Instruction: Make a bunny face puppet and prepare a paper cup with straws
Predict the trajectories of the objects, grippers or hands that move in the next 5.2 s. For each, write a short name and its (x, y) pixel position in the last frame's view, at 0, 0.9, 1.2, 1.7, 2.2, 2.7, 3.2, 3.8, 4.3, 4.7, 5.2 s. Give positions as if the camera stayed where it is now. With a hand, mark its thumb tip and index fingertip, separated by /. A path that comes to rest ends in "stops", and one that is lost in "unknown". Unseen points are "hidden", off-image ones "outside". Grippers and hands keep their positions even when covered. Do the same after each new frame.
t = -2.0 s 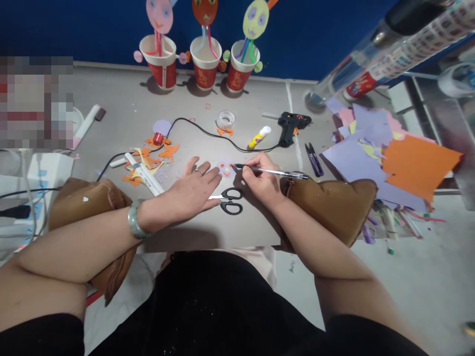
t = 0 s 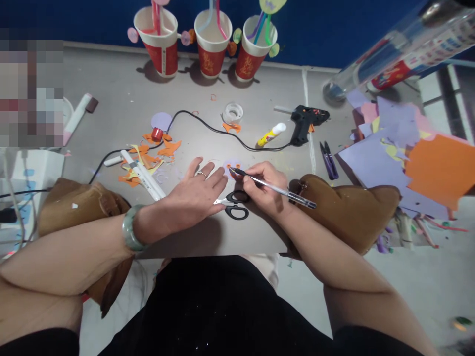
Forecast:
clear pen with black grip: (272, 187) (278, 189) (278, 192) (285, 193) (285, 193) (287, 194) (285, 193) (268, 190) (269, 192) (281, 191) (286, 193)
right hand: (243, 177)/(246, 177) (248, 175)/(252, 176) (248, 179)/(250, 181) (251, 181)/(254, 183) (250, 181)/(254, 185) (250, 182)/(254, 186) (250, 179)/(254, 180) (242, 180)/(242, 179) (245, 179)/(245, 178) (256, 177)/(256, 174) (258, 175)/(263, 170)

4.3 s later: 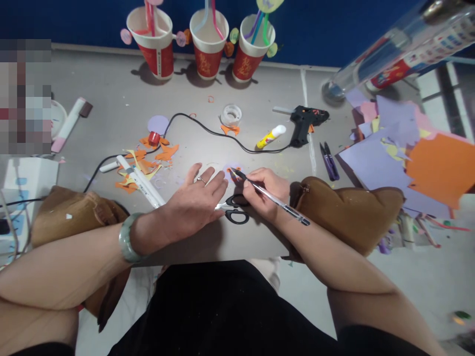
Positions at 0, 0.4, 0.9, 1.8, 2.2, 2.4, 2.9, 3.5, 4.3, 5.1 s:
clear pen with black grip: (269, 196) (282, 195) (287, 197) (263, 199) (264, 200) (266, 202) (278, 199) stops
right hand: (245, 183)/(245, 181) (256, 181)/(255, 178) (258, 179)/(263, 174) (239, 183)/(238, 186) (240, 184)/(240, 186) (241, 186)/(241, 187) (251, 181)/(252, 183) stops

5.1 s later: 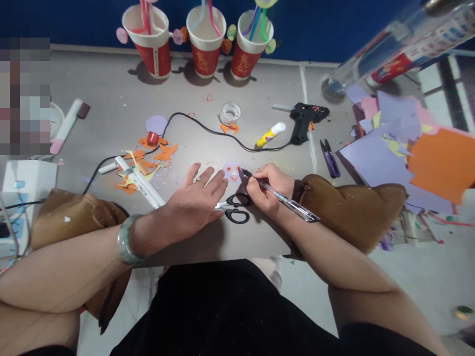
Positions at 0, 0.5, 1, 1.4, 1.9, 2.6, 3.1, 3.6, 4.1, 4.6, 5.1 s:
clear pen with black grip: (278, 194) (278, 194) (279, 193) (280, 193) (268, 196) (265, 196) (266, 197) (266, 196) (267, 197) (266, 196) (293, 196)
right hand: (251, 178)/(255, 181) (253, 177)/(256, 181) (251, 177)/(255, 181) (253, 178)/(257, 180) (244, 183)/(243, 185) (240, 182)/(240, 184) (242, 183)/(242, 185) (242, 182)/(242, 184) (242, 182)/(242, 184) (242, 182)/(242, 184) (271, 178)/(278, 173)

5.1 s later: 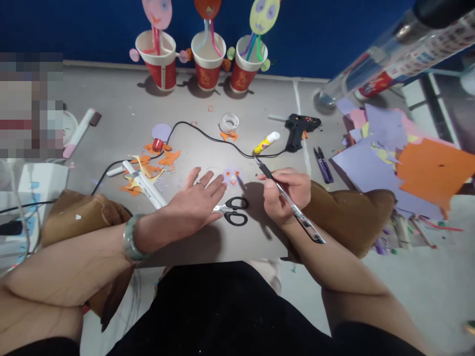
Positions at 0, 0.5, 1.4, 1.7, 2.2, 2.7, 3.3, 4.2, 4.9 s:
clear pen with black grip: (287, 199) (295, 196) (293, 192) (295, 194) (277, 184) (268, 176) (266, 182) hidden hidden
left hand: (219, 209)/(225, 186) (219, 206)/(222, 183) (220, 206)/(221, 184) (220, 207)/(221, 185) (221, 207)/(220, 188) (224, 209)/(217, 195) (232, 212)/(221, 208) (158, 144)/(159, 134) (155, 161)/(168, 155)
right hand: (267, 182)/(274, 177) (283, 180)/(281, 174) (280, 177)/(274, 171) (285, 175)/(281, 170) (272, 166)/(276, 167) (272, 175)/(270, 167) (275, 172)/(270, 164) (246, 188)/(241, 180) (230, 171)/(230, 173)

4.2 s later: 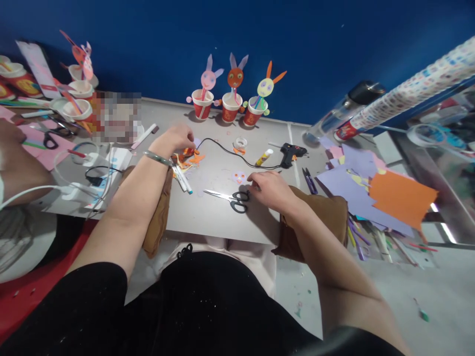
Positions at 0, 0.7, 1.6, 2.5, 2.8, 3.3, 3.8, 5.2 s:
left hand: (193, 148)/(193, 144) (189, 158)/(197, 157) (195, 151)/(198, 151) (193, 146)/(198, 145) (195, 147)/(197, 147) (196, 147)/(200, 143) (198, 144)/(201, 145) (190, 154)/(193, 153)
right hand: (250, 185)/(247, 182) (239, 172)/(239, 175) (261, 157)/(260, 162) (267, 154)/(266, 158) (269, 154)/(268, 158) (265, 156)/(264, 161) (263, 156)/(263, 161) (259, 159)/(258, 163)

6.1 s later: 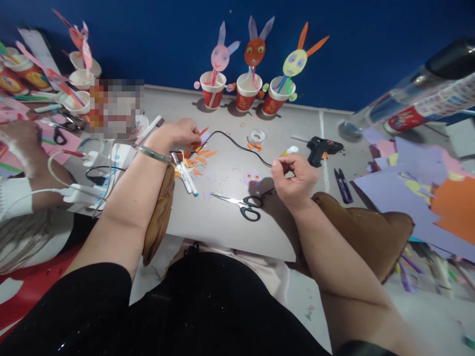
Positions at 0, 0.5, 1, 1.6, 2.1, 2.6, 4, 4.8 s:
small red plastic piece: (202, 132) (195, 126) (189, 120) stops
left hand: (199, 144)/(195, 148) (201, 145)/(199, 150) (215, 146)/(206, 154) (200, 147)/(201, 145) (198, 150)/(202, 149) (199, 151)/(202, 150) (254, 165)/(248, 160) (256, 172)/(256, 161)
right hand: (274, 162)/(273, 167) (274, 162)/(273, 167) (274, 162)/(272, 168) (272, 162)/(271, 169) (270, 163)/(270, 169) (268, 164)/(268, 170) (257, 161)/(259, 166) (263, 158)/(261, 168)

